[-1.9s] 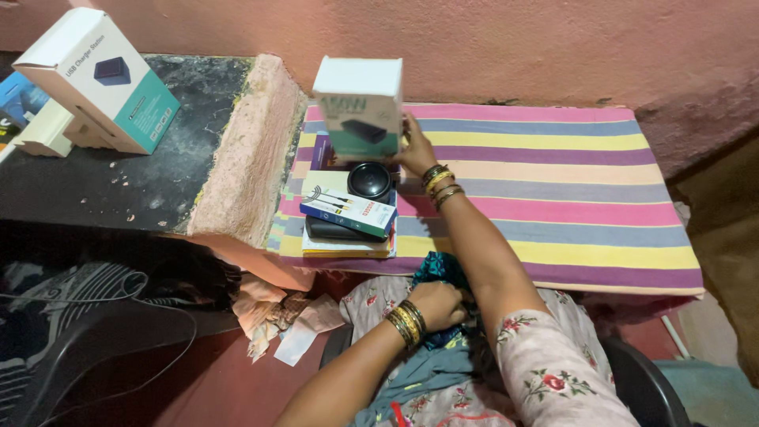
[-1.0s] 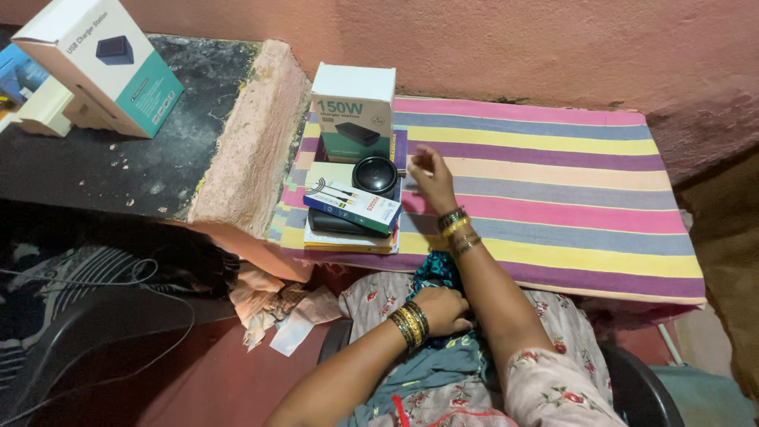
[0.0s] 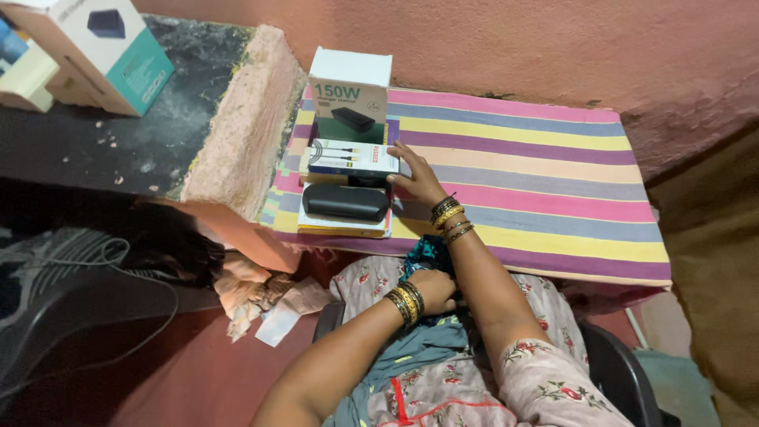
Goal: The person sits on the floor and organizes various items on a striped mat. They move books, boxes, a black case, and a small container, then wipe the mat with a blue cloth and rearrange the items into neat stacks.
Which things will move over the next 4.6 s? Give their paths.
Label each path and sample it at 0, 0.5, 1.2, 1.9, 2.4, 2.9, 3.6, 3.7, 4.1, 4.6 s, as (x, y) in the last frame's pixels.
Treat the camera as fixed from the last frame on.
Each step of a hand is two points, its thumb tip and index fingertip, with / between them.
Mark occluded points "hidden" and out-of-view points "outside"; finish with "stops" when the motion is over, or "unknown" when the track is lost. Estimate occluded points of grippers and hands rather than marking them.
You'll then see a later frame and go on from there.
teal patterned cloth: (427, 257) (428, 258) (428, 259) (434, 261) (430, 264) (441, 274) (433, 287) (428, 292) (441, 278) (446, 215)
left hand: (455, 305)/(448, 295) (453, 303)/(447, 293) (455, 306)/(450, 297) (461, 309)/(459, 293) (455, 312)/(451, 298) (457, 316)/(451, 304) (399, 212)/(407, 214) (387, 206)/(396, 207) (405, 216)/(412, 215) (420, 216)/(431, 210)
right hand: (389, 178)/(390, 149) (387, 175)/(390, 140) (377, 177)/(385, 144) (425, 176)/(438, 153) (403, 209)/(406, 190) (380, 227)/(384, 190) (429, 263)/(426, 246) (425, 298)/(412, 261) (442, 263)/(418, 248) (472, 205)/(482, 178)

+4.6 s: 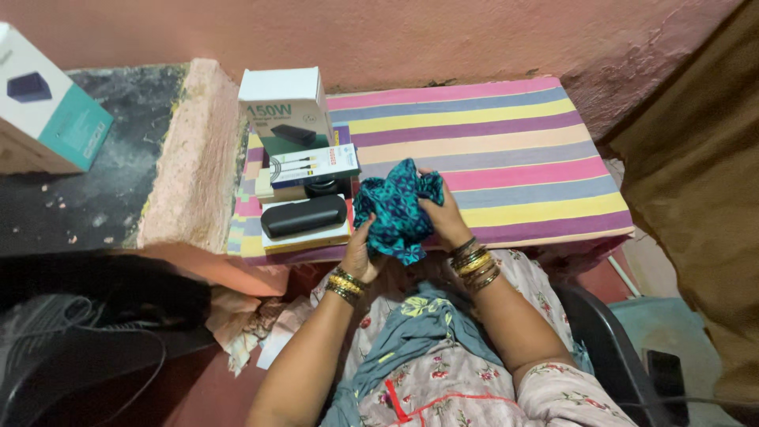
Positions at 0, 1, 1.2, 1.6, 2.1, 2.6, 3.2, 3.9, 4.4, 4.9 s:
teal patterned cloth: (397, 210) (352, 231) (366, 229) (397, 188) (386, 140) (482, 97) (601, 142) (388, 200) (470, 176) (593, 196)
left hand: (372, 217)/(384, 207) (337, 221)/(354, 206) (341, 225)/(350, 207) (338, 226)/(352, 217) (348, 234)/(364, 230) (347, 238)/(361, 237) (363, 238)/(376, 233) (368, 231)/(375, 226) stops
right hand: (419, 196)/(425, 168) (354, 271)/(352, 216) (370, 241)/(364, 205) (385, 221)/(381, 190) (386, 152)/(375, 140) (484, 99)/(495, 98) (592, 153)/(599, 141) (372, 222)/(372, 194) (478, 195)/(474, 173) (600, 203)/(600, 192)

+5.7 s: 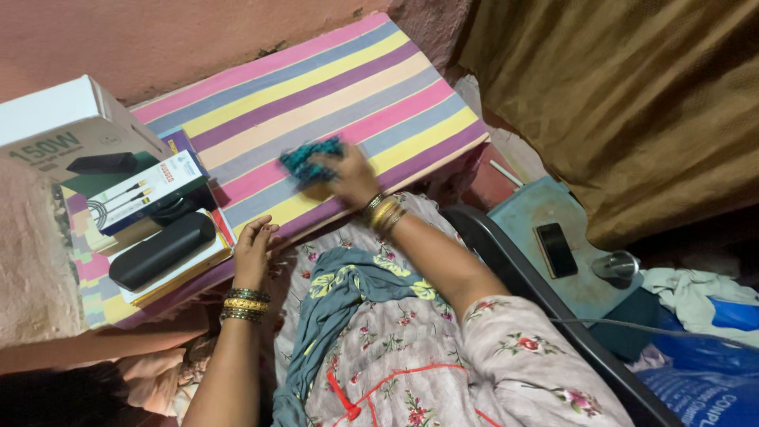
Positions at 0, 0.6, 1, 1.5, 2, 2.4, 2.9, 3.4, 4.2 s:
white and teal 150W charger box: (77, 139) (77, 139) (77, 139) (77, 139) (77, 144) (79, 144) (83, 123) (281, 88) (314, 91)
teal patterned cloth: (311, 163) (362, 142) (335, 159) (328, 263) stops
right hand: (324, 182)/(311, 159) (373, 154)/(359, 137) (338, 181)/(333, 156) (260, 225)/(255, 212) (123, 162)/(88, 103) (98, 151)/(69, 87) (118, 125)/(94, 67) (302, 75)/(286, 29) (297, 164)/(297, 139)

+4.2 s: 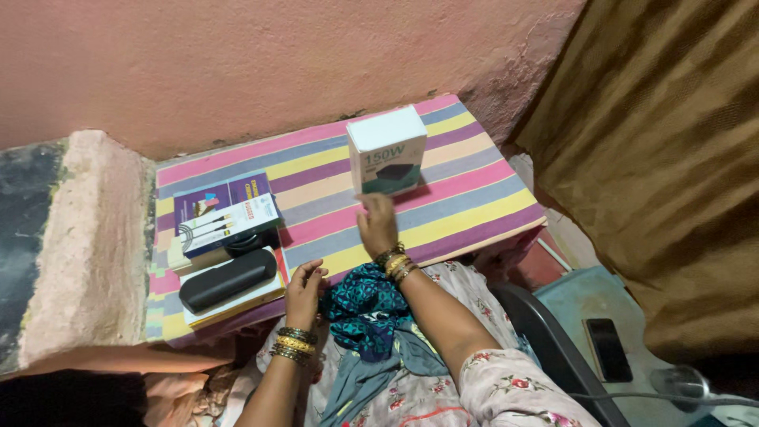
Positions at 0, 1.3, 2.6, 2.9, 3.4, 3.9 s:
white and teal 150W charger box: (387, 153) (435, 122) (462, 105) (463, 104) (461, 99) (458, 106)
right hand: (358, 213)/(364, 191) (384, 172)/(392, 147) (420, 151)/(422, 146) (427, 148)/(450, 144) (429, 147)/(454, 139) (424, 153)/(440, 151)

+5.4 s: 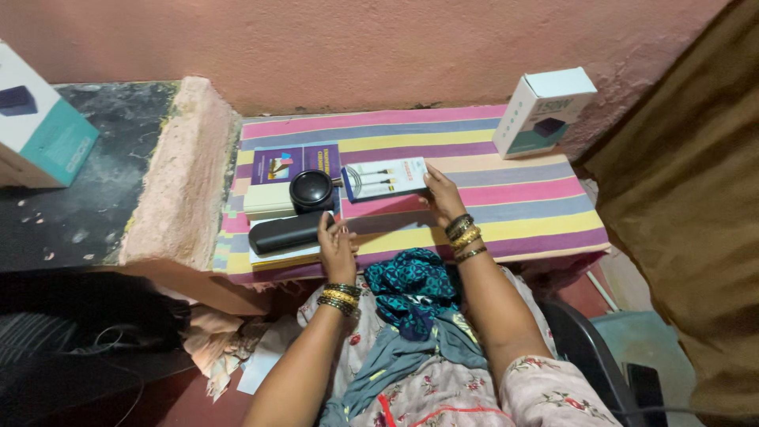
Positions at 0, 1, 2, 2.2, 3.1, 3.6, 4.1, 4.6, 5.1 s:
flat white and blue cable box: (385, 179) (397, 206) (400, 206) (407, 204) (492, 175) (496, 169) (493, 160) stops
left hand: (346, 230)/(329, 213) (367, 238)/(349, 211) (375, 242)/(354, 219) (380, 245)/(363, 219) (383, 246)/(378, 229) (386, 251)/(382, 234) (385, 251)/(382, 235) (386, 254)/(383, 237) (404, 262)/(402, 248)
right hand: (423, 176)/(419, 164) (435, 195)/(433, 183) (421, 199)/(436, 184) (428, 196)/(448, 186) (496, 191)/(517, 192) (487, 197)/(504, 183) (483, 187)/(502, 174) (485, 185)/(509, 170) (462, 196)/(473, 193)

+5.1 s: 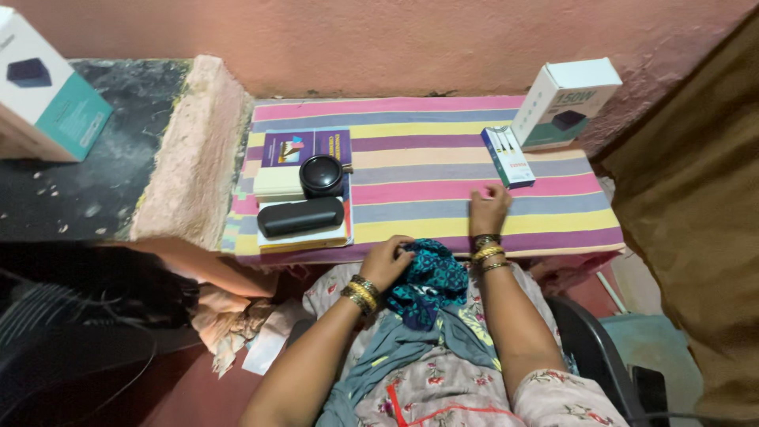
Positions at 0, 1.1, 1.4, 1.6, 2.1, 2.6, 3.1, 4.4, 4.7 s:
round black container: (323, 177) (364, 166) (517, 135) (583, 152) (595, 149) stops
small cream box: (279, 184) (279, 184) (279, 184) (279, 184) (279, 184) (279, 184) (279, 184) (435, 176) (436, 178)
left hand: (411, 256)/(409, 241) (413, 270)/(409, 261) (418, 274)/(416, 261) stops
right hand: (472, 190)/(484, 188) (369, 185)/(380, 170) (500, 159)/(519, 153) (560, 165)/(582, 163) (575, 160)/(594, 158) (565, 173)/(585, 167) (351, 175)/(348, 165) (426, 202)/(424, 187) (445, 196)/(467, 167)

